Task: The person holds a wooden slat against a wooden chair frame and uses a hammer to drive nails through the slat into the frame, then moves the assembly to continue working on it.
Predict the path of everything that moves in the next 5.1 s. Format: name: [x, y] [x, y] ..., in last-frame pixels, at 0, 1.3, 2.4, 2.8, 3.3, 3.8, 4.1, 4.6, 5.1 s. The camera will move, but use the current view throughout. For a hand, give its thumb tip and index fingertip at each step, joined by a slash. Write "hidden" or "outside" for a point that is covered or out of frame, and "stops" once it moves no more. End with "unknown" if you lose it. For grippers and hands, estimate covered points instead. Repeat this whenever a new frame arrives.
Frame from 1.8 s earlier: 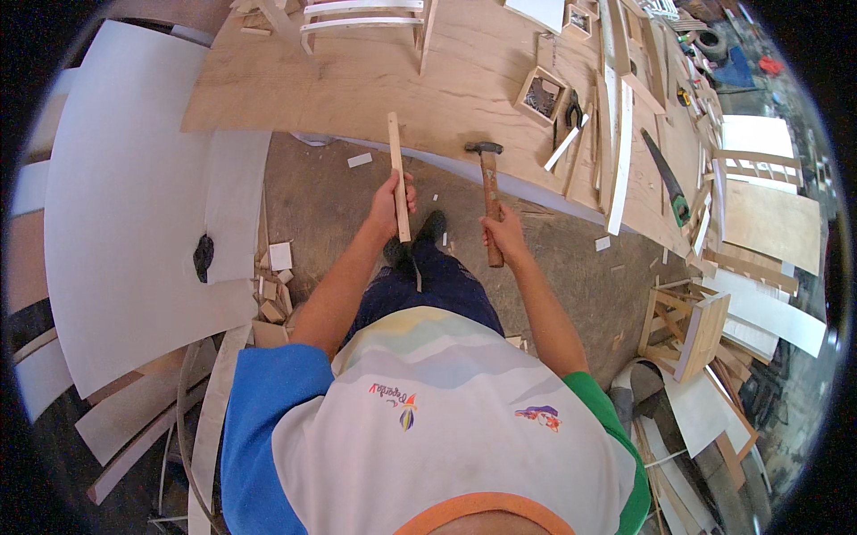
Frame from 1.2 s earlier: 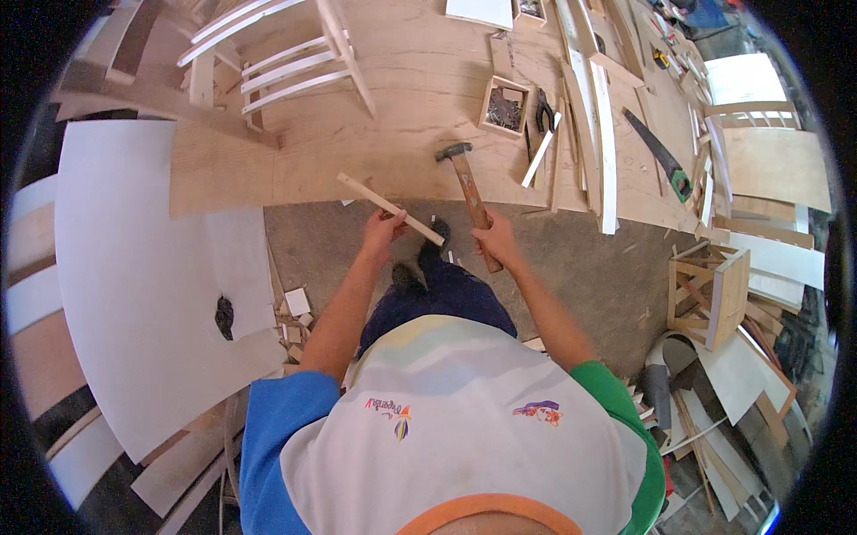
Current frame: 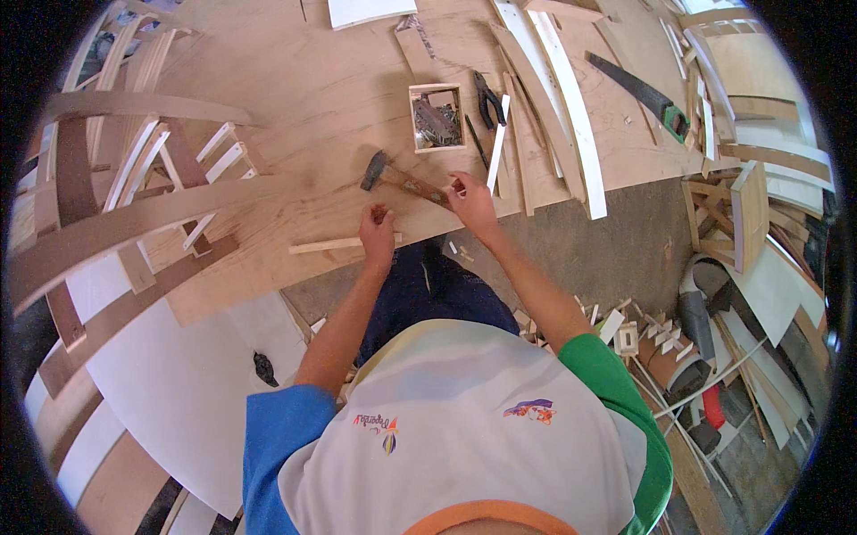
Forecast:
claw hammer with wooden handle: [408, 183] [428, 196] stops
left hand: [388, 213]/[382, 207] [412, 143]/[413, 141] [417, 91]/[414, 80] [419, 66]/[414, 54] [422, 73]/[422, 67] [417, 73]/[421, 72] [411, 78]/[414, 78] [415, 81]/[418, 81] [408, 79]/[411, 79]
right hand: [450, 194]/[451, 177] [455, 132]/[457, 126] [448, 51]/[453, 39] [437, 7]/outside [453, 15]/[452, 10] [452, 6]/[451, 9] stops

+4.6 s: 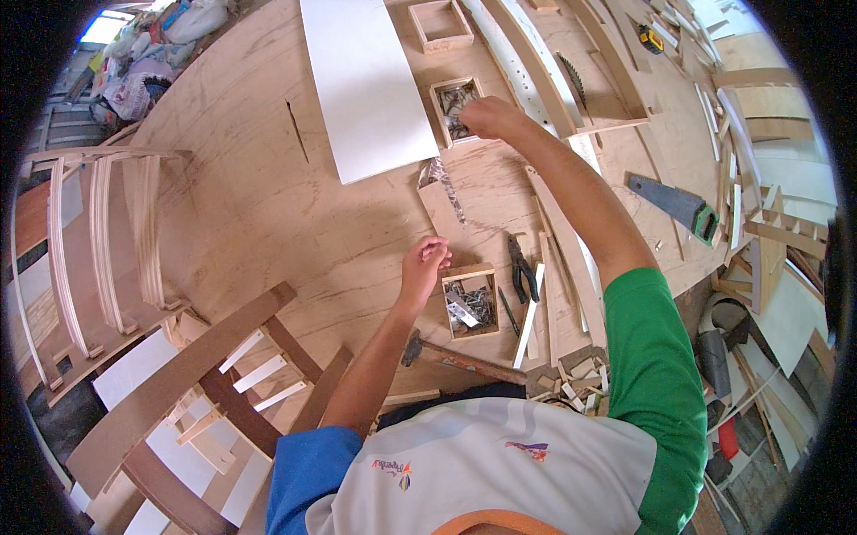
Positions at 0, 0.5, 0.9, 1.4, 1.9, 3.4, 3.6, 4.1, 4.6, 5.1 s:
claw hammer with wooden handle: [458, 360] [458, 360] [458, 360] [458, 360] [458, 360] [492, 395] [494, 388] [497, 385] [475, 365] [464, 361]
small metal nail: hidden hidden [496, 154] [481, 394] [461, 446] hidden hidden hidden hidden [435, 410]
left hand: [443, 247]/[447, 242] [435, 244]/[439, 239] [446, 249]/[450, 244] [467, 388]/[483, 367] [449, 451]/[454, 444] [408, 401]/[405, 396] [412, 388]/[406, 383] [398, 386]/[393, 384] [414, 397]/[409, 392] [437, 413]/[435, 406]
right hand: [478, 126]/[479, 127] [473, 124]/[476, 120] [501, 151]/[500, 157] [498, 400]/[490, 390] [474, 453]/[471, 444] [495, 408]/[501, 397] [497, 401]/[502, 391] [501, 398]/[504, 388] [480, 377]/[487, 365] [436, 412]/[428, 403]

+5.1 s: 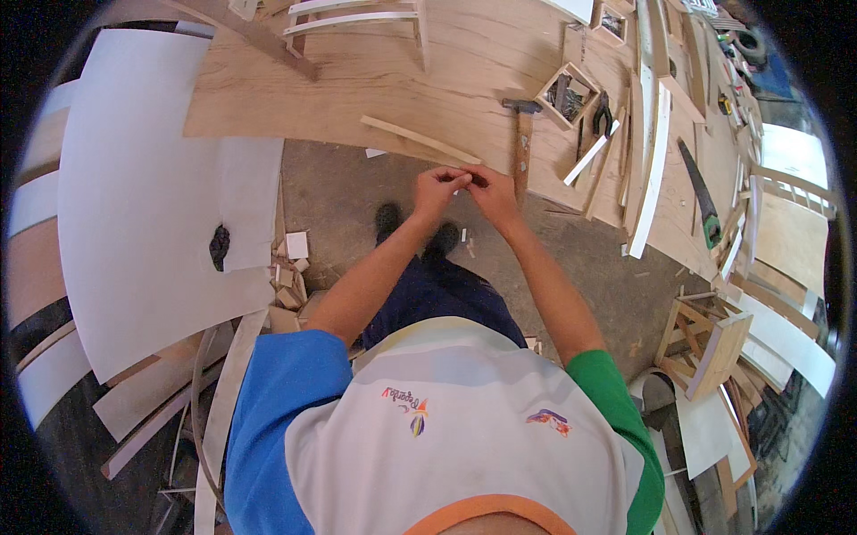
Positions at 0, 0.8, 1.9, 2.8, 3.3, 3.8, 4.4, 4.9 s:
short pale wooden slat: [422, 139] [422, 153] [428, 162] [427, 170] stops
small metal nail: [465, 178] [505, 207] [488, 160] [452, 121] [451, 120] stops
left hand: [469, 178]/[466, 176] [435, 160]/[434, 151] [439, 159]/[443, 139] [445, 145]/[445, 133] [446, 145]/[445, 136] [447, 145]/[445, 138] [446, 133]/[445, 123] [444, 122]/[443, 121]
right hand: [463, 181]/[463, 165] [504, 213]/[505, 205] [488, 167]/[489, 158] [456, 119]/[458, 117] [455, 120]/[459, 116] [455, 121]/[456, 115] [455, 123]/[453, 117] [456, 130]/[449, 115]

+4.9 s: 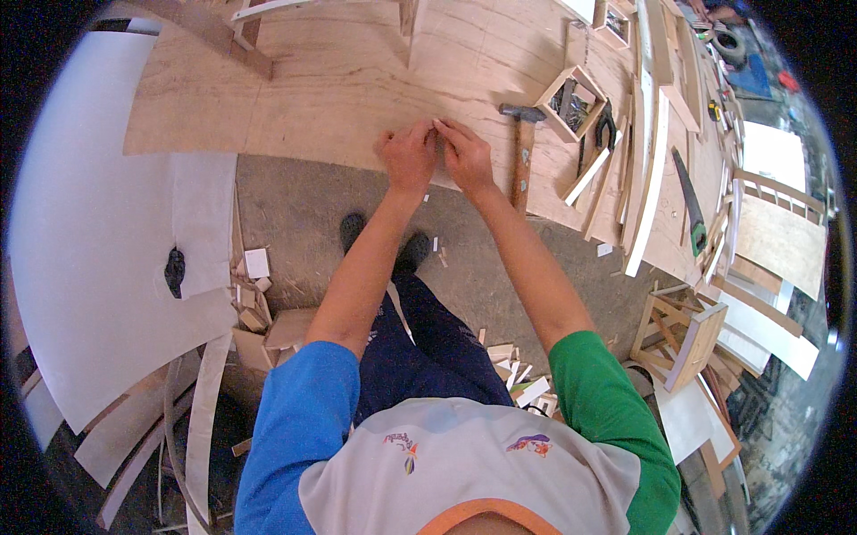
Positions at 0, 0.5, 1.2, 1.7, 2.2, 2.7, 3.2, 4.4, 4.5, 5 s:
claw hammer with wooden handle: [522, 163] [520, 171] [499, 185] [480, 186] [478, 188] [483, 185] [483, 184] [475, 185] stops
right hand: [444, 140]/[437, 122] [519, 168]/[538, 162] [494, 213]/[512, 178] [477, 219]/[494, 177] [479, 219]/[492, 179] [481, 216]/[498, 174] [479, 216]/[495, 174] [479, 216]/[489, 173] stops

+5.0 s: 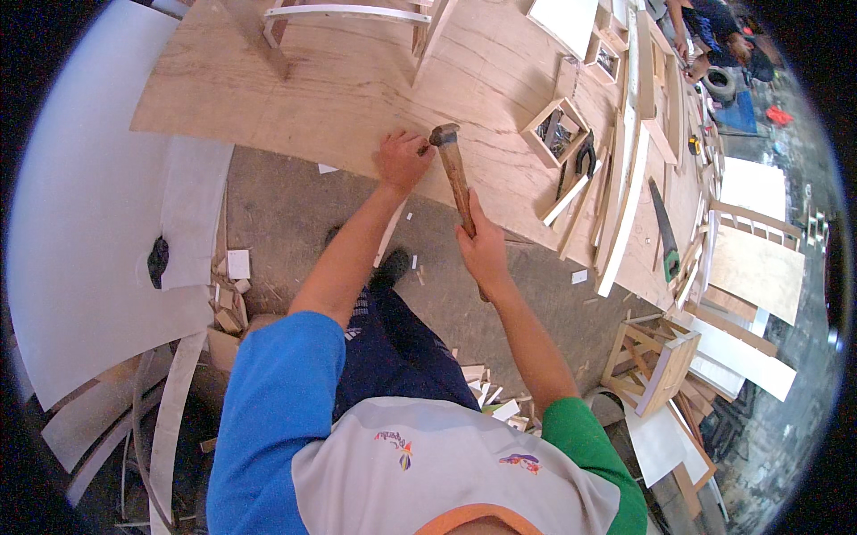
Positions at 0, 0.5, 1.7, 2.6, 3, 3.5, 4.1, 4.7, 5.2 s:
claw hammer with wooden handle: [461, 199] [459, 197] [469, 204] [459, 211] [465, 195] [478, 196] [476, 193] [479, 194] [479, 200]
short pale wooden slat: [402, 202] [400, 201] [403, 203] [400, 200] [399, 200] [400, 199] [398, 194] [401, 204] [443, 209]
left hand: [432, 147]/[425, 144] [431, 148]/[424, 147] [430, 147]/[425, 142] [423, 167]/[428, 142] [418, 171]/[426, 146] [427, 160]/[426, 143] [436, 143]/[427, 142] stops
right hand: [461, 228]/[474, 188] [462, 225]/[474, 186] [463, 233]/[483, 194] [487, 242]/[470, 209] [494, 221]/[474, 193] [481, 224]/[491, 184] [476, 223]/[488, 182] [478, 223]/[490, 183] [479, 228]/[490, 189]

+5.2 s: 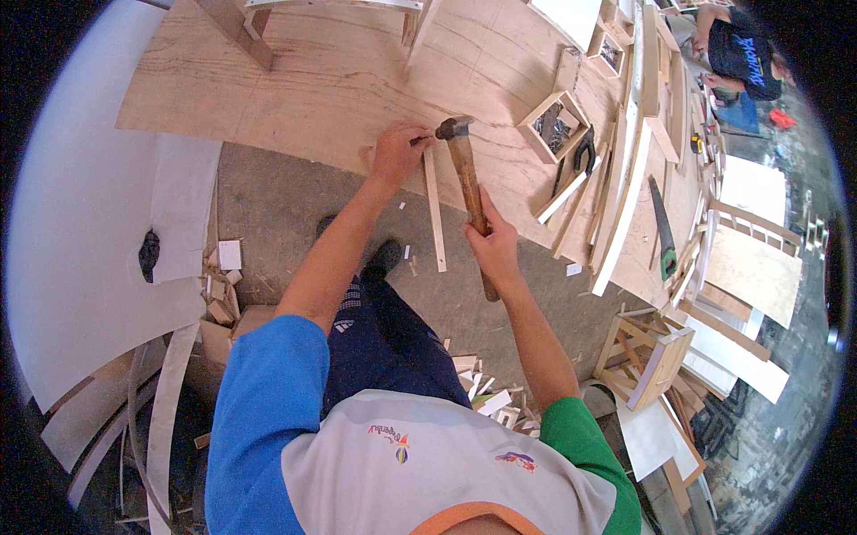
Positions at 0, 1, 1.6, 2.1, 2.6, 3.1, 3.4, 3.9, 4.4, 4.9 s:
left hand: [431, 140]/[428, 134] [432, 142]/[420, 117] [432, 141]/[422, 124] [435, 150]/[432, 131] [433, 160]/[426, 133] [435, 161]/[426, 133] [432, 161]/[425, 134] [434, 162]/[425, 135] [434, 162]/[424, 135] [433, 161]/[419, 130]
right hand: [471, 226]/[483, 185] [465, 228]/[477, 188] [468, 228]/[482, 188] [470, 237]/[485, 196] [467, 236]/[486, 195] [468, 237]/[491, 197] [463, 236]/[482, 196] [467, 239]/[486, 198] [470, 237]/[489, 198] [475, 235]/[496, 197]

